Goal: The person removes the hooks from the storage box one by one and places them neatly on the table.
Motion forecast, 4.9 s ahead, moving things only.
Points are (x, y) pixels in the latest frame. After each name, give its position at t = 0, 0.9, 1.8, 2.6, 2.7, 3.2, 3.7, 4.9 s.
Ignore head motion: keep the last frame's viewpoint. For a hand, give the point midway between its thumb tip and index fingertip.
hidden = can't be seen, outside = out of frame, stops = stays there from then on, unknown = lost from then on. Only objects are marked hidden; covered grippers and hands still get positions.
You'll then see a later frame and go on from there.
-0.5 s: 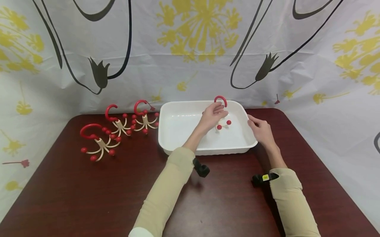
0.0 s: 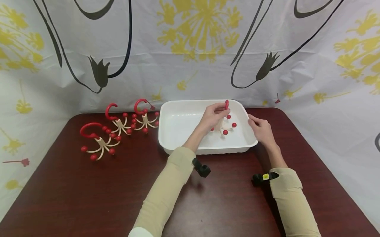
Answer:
red and beige multi-prong hook: (223, 120) (220, 122) (212, 115) (194, 115) (191, 114) (176, 113) (161, 117) (136, 131)
left hand: (232, 108) (230, 106) (219, 100) (197, 100) (195, 100) (179, 101) (161, 105) (135, 120)

